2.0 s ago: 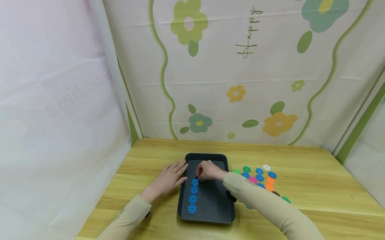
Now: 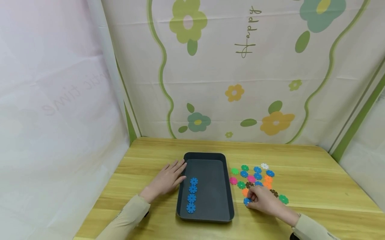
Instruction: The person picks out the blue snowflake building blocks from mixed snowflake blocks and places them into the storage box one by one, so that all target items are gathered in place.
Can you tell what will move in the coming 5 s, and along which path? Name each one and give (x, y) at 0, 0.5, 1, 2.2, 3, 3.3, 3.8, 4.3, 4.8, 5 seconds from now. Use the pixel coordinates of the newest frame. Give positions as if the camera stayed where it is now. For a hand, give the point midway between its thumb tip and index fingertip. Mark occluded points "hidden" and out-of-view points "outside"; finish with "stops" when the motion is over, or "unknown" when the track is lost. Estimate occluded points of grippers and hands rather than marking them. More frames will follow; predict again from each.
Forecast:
blue snowflake block: (248, 201) (248, 202) (246, 194) (206, 169) (196, 171) (196, 172) stops
right hand: (249, 206) (250, 204) (247, 193) (208, 168) (198, 170) stops

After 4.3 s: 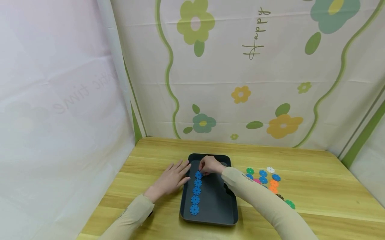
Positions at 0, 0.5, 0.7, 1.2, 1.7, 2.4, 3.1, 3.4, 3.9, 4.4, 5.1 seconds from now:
blue snowflake block: (276, 177) (276, 177) (276, 177) (276, 177) (276, 177) (276, 177) (276, 177) (276, 176) (276, 175) (277, 177) (256, 177)
right hand: (200, 173) (200, 173) (202, 171) (219, 169) (243, 170) (273, 173) (281, 178) (280, 179) (280, 178) (281, 175) (259, 178)

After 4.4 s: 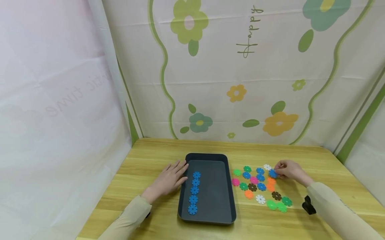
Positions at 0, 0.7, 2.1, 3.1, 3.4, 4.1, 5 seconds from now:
blue snowflake block: (273, 174) (252, 175) (212, 199) (208, 209) stops
right hand: (277, 173) (256, 175) (215, 197) (210, 207) (212, 207) (230, 184) (263, 172)

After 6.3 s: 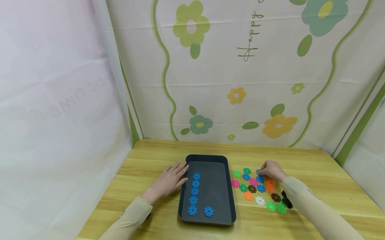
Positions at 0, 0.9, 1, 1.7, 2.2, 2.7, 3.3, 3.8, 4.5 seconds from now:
blue snowflake block: (259, 172) (256, 170) (253, 170) (223, 181) (215, 198) (212, 201) stops
right hand: (262, 175) (260, 171) (256, 171) (226, 181) (217, 196) (214, 200) stops

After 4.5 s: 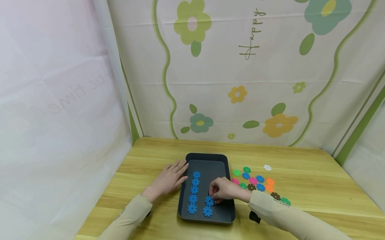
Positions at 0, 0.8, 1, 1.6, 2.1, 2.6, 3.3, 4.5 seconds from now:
blue snowflake block: (260, 179) (260, 179) (260, 179) (260, 179) (260, 179) (259, 179) (260, 178) (230, 175)
right hand: (211, 200) (211, 199) (211, 198) (234, 177) (257, 174) (263, 180) (264, 179) (232, 174)

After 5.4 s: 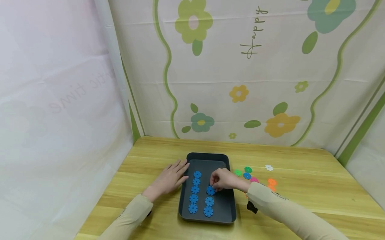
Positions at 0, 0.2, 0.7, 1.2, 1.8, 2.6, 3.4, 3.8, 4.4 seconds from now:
blue snowflake block: (262, 188) (262, 188) (262, 188) (262, 188) (262, 188) (262, 187) (259, 184) (245, 175) (220, 178)
right hand: (213, 189) (212, 190) (213, 190) (216, 185) (246, 175) (264, 190) (260, 183) (247, 175) (222, 177)

